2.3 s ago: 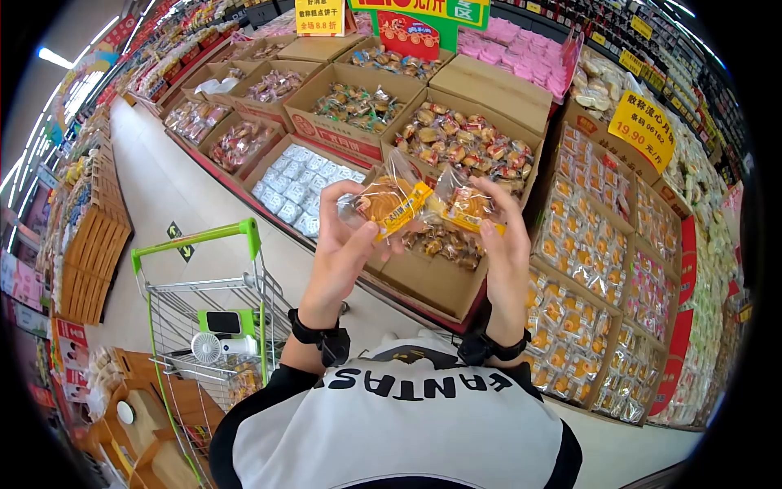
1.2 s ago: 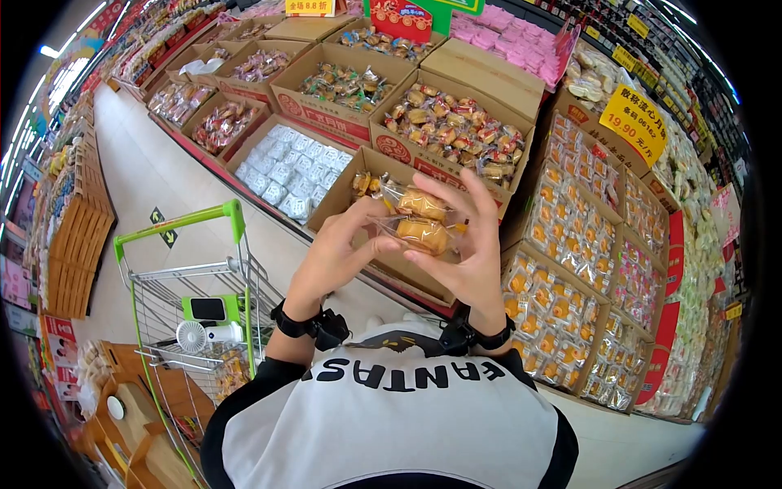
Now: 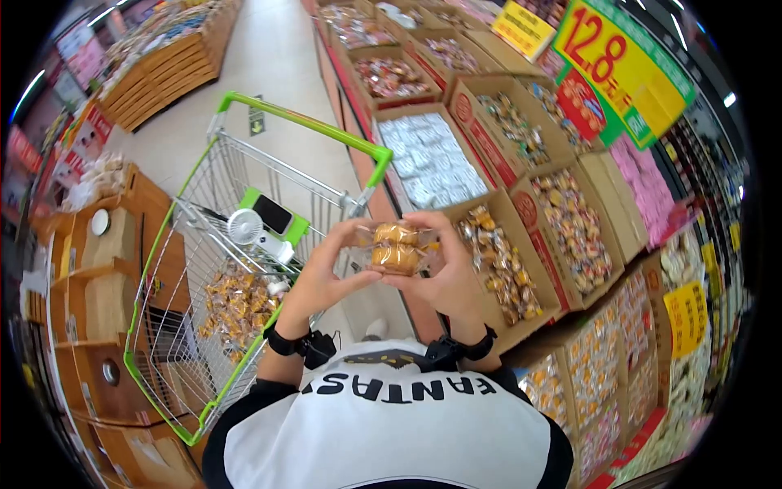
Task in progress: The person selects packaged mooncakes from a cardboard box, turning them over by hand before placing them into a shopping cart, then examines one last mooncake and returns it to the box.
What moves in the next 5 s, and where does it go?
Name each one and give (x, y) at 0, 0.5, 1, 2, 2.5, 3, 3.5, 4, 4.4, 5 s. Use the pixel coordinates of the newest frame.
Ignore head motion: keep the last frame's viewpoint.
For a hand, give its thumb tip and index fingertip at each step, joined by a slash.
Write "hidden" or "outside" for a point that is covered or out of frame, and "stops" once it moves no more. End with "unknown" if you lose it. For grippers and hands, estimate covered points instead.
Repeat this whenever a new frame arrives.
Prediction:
wrapped mooncake with yellow label: (393, 258) (275, 285) (257, 317) (251, 330) hidden hidden hidden hidden hidden hidden
wrapped mooncake with yellow label: (395, 235) (271, 275) (250, 310) (243, 324) hidden hidden hidden hidden hidden hidden
left hand: (379, 278)/(369, 221) (271, 295)/(260, 281) (243, 324)/(248, 323) (235, 334)/(241, 333) (194, 336)/(194, 330) (252, 299)/(256, 293) (332, 259)/(339, 254) (417, 257)/(423, 258) (453, 276)/(463, 270) (448, 229)/(459, 223)
right hand: (387, 277)/(406, 216) (279, 290)/(276, 253) (257, 320)/(257, 291) (251, 326)/(247, 306) (233, 319)/(220, 303) (270, 311)/(260, 305) (336, 277)/(324, 266) (424, 275)/(417, 262) (478, 282)/(476, 271) (502, 305)/(501, 295)

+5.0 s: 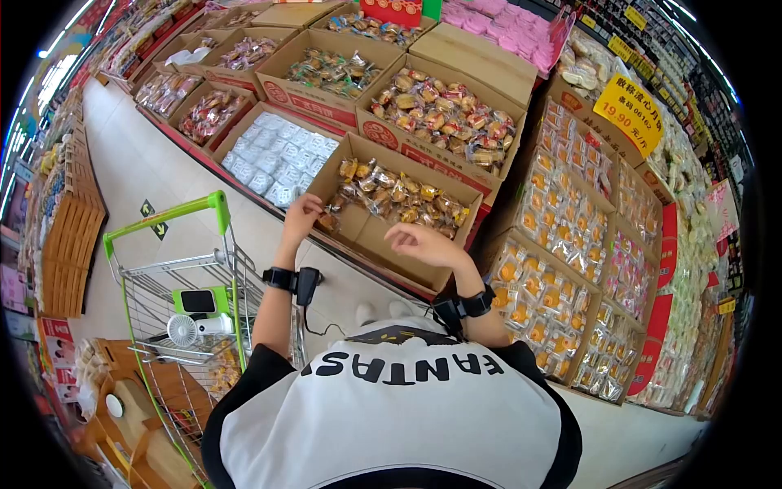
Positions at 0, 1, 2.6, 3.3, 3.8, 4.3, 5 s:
left hand: (314, 211)/(320, 199) (343, 221)/(336, 212) (349, 222)/(337, 229) stops

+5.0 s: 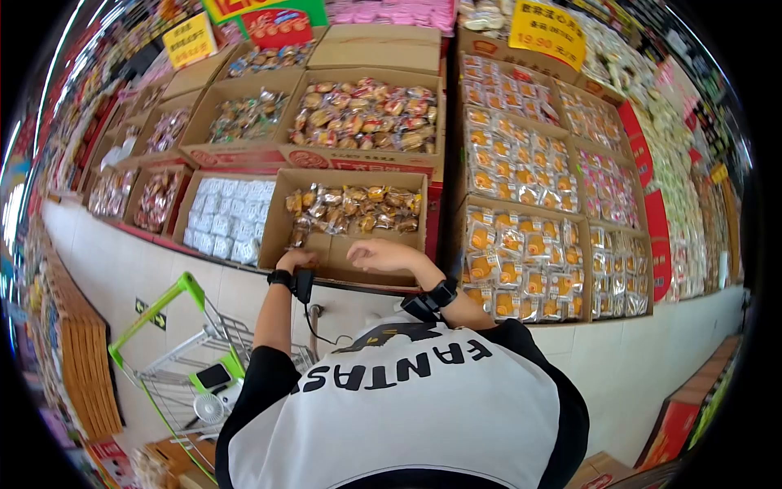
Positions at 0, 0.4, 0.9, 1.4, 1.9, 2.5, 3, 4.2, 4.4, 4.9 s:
wrapped mooncake with yellow label: hidden (316, 245) (347, 247) (350, 255) (349, 257) (353, 252) (353, 254) (371, 217) (370, 215) (362, 223)
wrapped mooncake with yellow label: hidden hidden hidden hidden hidden hidden (311, 248) (321, 229) (326, 236) (345, 249)
left hand: (316, 254)/(313, 260) (317, 236)/(321, 239) (338, 248)/(348, 250) (323, 237)/(323, 218) (298, 238)/(296, 238) (312, 247)/(309, 243) (318, 251)/(318, 240) (305, 221)/(303, 220) (312, 230)/(311, 223) (342, 254)/(340, 234)
right hand: (354, 260)/(350, 255) (356, 256)/(353, 245) (348, 263)/(349, 238) (351, 247)/(349, 239) (350, 249)/(350, 240) (353, 245)/(356, 238) (352, 247)/(355, 239) (376, 209)/(375, 204) (380, 202)/(376, 202) (373, 206)/(365, 210)

